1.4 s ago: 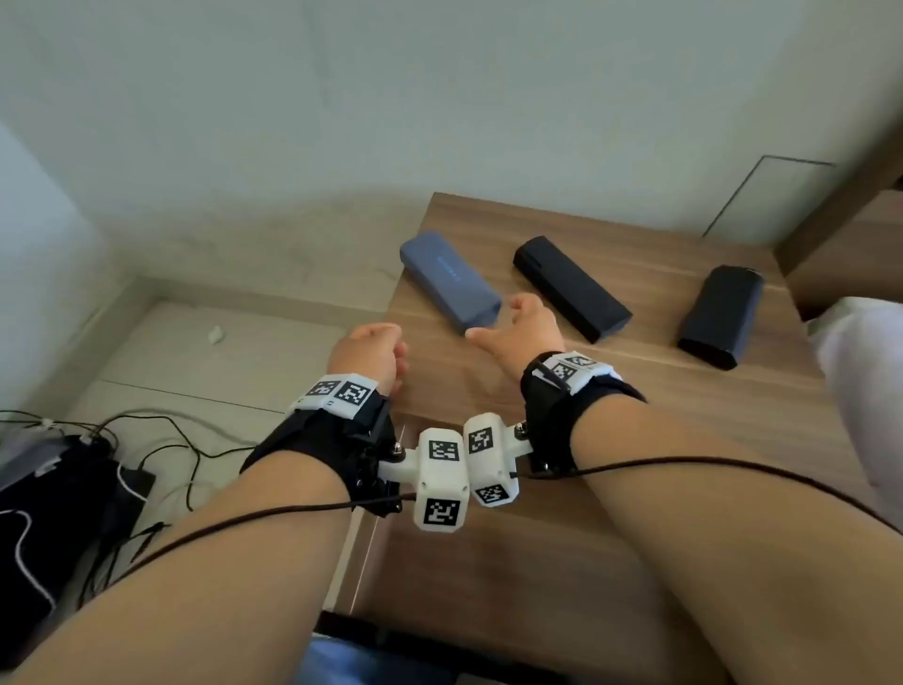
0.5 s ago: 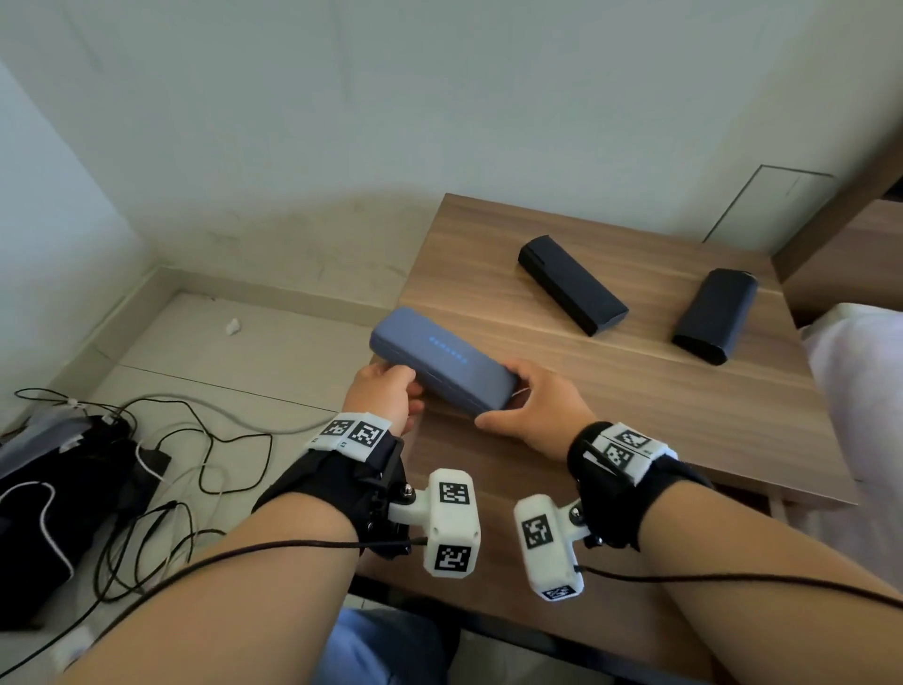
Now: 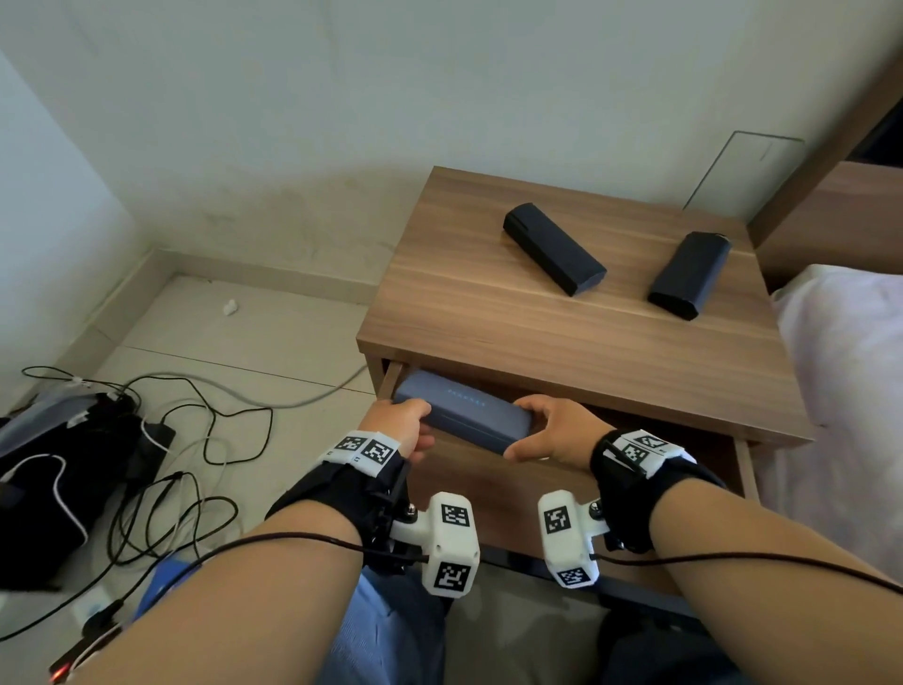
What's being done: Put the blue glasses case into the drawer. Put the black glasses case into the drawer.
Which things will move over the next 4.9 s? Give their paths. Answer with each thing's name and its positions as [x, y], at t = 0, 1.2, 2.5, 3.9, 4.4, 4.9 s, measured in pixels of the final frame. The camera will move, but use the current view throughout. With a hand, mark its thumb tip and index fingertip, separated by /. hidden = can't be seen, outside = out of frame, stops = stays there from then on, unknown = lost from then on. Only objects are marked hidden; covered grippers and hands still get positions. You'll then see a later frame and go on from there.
blue glasses case: [461, 411] hidden [476, 393] stops
angular black glasses case: [555, 249] [555, 249] [555, 249] [492, 333] [477, 425] [481, 431]
left hand: [426, 403]/[423, 407] [445, 416]/[434, 404] [460, 323]/[459, 320] [432, 344]/[424, 335] [431, 416]/[428, 420] [463, 424]/[439, 419]
right hand: [502, 455]/[506, 409] [505, 411]/[514, 422] [561, 315]/[569, 298] [522, 383]/[531, 355] [511, 466]/[517, 429] [505, 460]/[519, 436]

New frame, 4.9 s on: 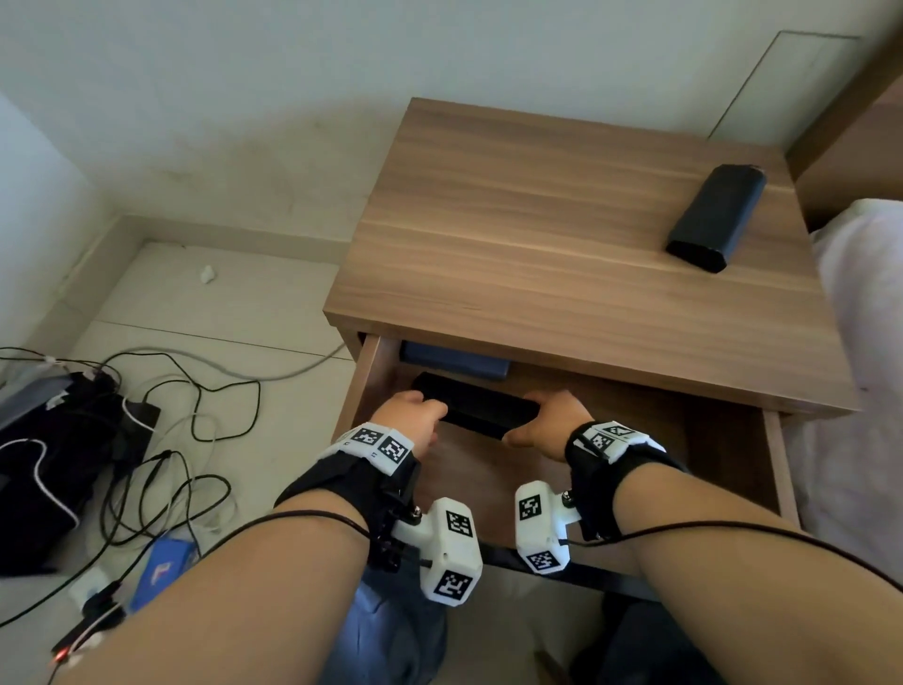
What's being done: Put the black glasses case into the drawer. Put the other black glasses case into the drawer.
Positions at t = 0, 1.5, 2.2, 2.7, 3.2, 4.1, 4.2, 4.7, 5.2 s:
angular black glasses case: [476, 405] [456, 390] stops
rounded black glasses case: [717, 217] [717, 217] [717, 217] [721, 208] [707, 211] [513, 327] [495, 349] [469, 397] [473, 424]
left hand: [452, 403]/[428, 395] [452, 391]/[447, 398] [519, 299]/[536, 300] [539, 284]/[528, 279] [521, 280]/[515, 278] [463, 317]/[435, 313] [445, 316]/[436, 329] [411, 387]/[396, 361] [428, 425]/[405, 400]
right hand: [501, 440]/[516, 411] [504, 406]/[514, 384] [630, 287]/[647, 275] [668, 233]/[746, 225] [667, 253]/[726, 242] [552, 400]/[556, 312] [542, 427]/[534, 333] [529, 428]/[539, 394] [522, 429]/[535, 417]

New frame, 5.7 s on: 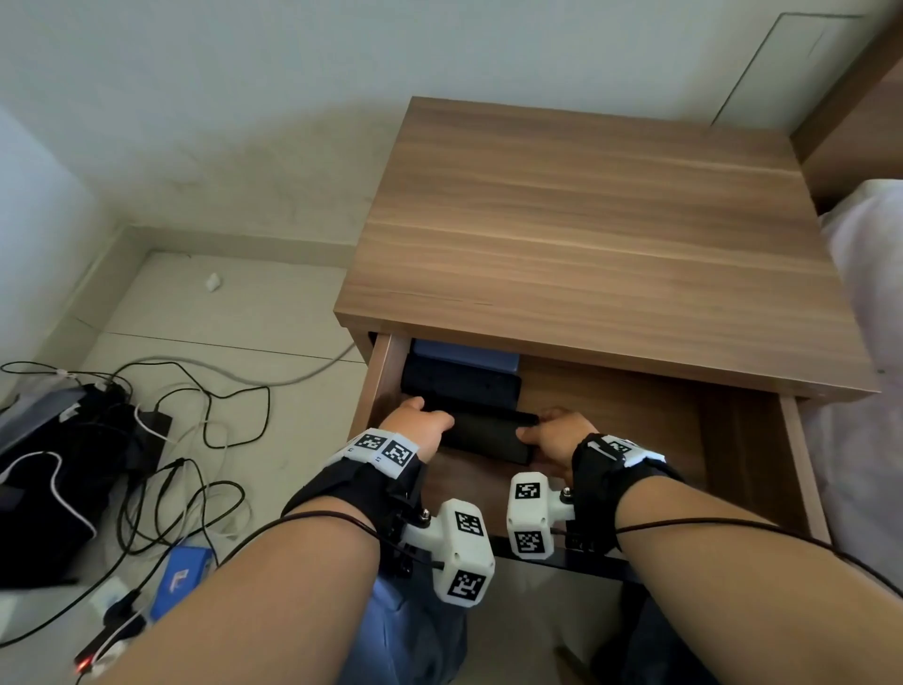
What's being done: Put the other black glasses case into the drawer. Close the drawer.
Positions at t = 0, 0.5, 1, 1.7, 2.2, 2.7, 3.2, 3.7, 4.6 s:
wooden nightstand drawer: [581, 445] [581, 445] [581, 445] [581, 445] [581, 445] [585, 450] [585, 415] [581, 382] [592, 371]
left hand: [445, 417]/[417, 398] [449, 424]/[427, 413] [448, 422]/[433, 412] [454, 416]/[460, 430] [466, 462]/[457, 480] [455, 445]/[448, 457] [460, 399]/[457, 409] [468, 372]/[471, 384] [479, 333]/[481, 348]
right hand: [512, 432]/[531, 418] [507, 436]/[510, 442] [523, 423]/[510, 421] [518, 454]/[524, 433] [512, 531]/[526, 507] [511, 570]/[517, 490] [522, 456]/[536, 364] [535, 392]/[549, 329] [547, 371]/[547, 327]

